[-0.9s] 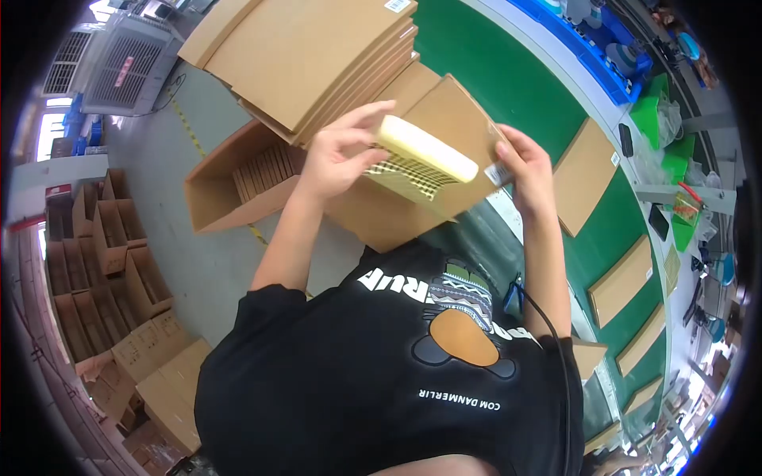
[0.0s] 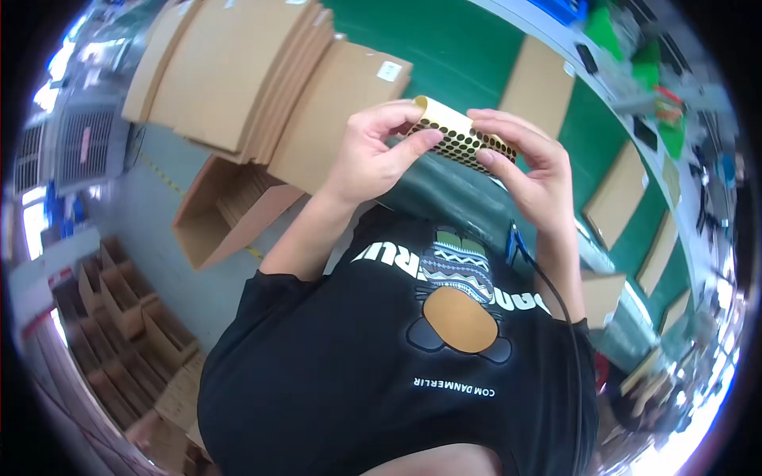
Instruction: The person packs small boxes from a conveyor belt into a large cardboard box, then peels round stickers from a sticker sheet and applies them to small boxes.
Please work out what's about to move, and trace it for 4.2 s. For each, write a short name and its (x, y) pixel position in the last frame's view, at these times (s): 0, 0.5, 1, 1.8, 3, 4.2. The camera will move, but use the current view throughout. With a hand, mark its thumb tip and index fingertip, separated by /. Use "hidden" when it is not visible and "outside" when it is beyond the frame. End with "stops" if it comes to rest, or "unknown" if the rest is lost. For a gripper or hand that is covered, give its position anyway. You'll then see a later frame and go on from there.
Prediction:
yellow sheet of round black stickers: (462, 136) (559, 189) (525, 121) (530, 89) (543, 227) (538, 225)
flat brown cardboard box: (536, 92) (536, 92) (536, 92) (537, 86) (572, 210) (573, 211)
left hand: (438, 135)/(443, 124) (552, 175)/(561, 171) (520, 89)/(523, 95) (518, 69)/(519, 68) (512, 196)/(534, 200) (505, 195)/(527, 197)
right hand: (487, 159)/(481, 133) (574, 203)/(579, 191) (595, 125)/(591, 121) (577, 114)/(588, 114) (621, 241)/(618, 236) (630, 239)/(628, 228)

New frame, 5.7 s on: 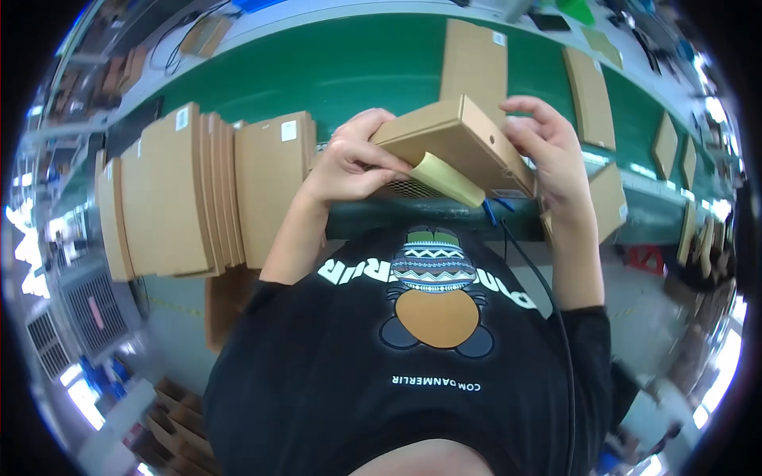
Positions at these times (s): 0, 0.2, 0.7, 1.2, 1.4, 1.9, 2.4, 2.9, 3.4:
yellow sheet of round black stickers: (438, 182) (380, 147) (207, 221) (250, 230) (304, 173) (449, 153) (451, 137) (409, 76) (412, 51)
flat brown cardboard box: (455, 149) (394, 105) (279, 173) (265, 185) stops
flat brown cardboard box: (475, 69) (475, 69) (475, 69) (475, 69) (475, 69) (475, 69) (475, 69) (475, 69) (412, 67)
left hand: (397, 175)/(406, 165) (357, 143)/(351, 130) (185, 247)/(183, 232) (224, 242)/(225, 229) (278, 183)/(282, 172) (426, 145)/(422, 139) (433, 124)/(429, 119) (390, 54)/(394, 58) (397, 35)/(397, 39)
right hand: (517, 126)/(507, 108) (488, 131)/(469, 104) (289, 155)/(291, 149) (280, 144)/(287, 145) (336, 134)/(325, 134) (468, 152)/(465, 137) (476, 136)/(473, 125) (469, 56)/(469, 52) (449, 37)/(464, 37)

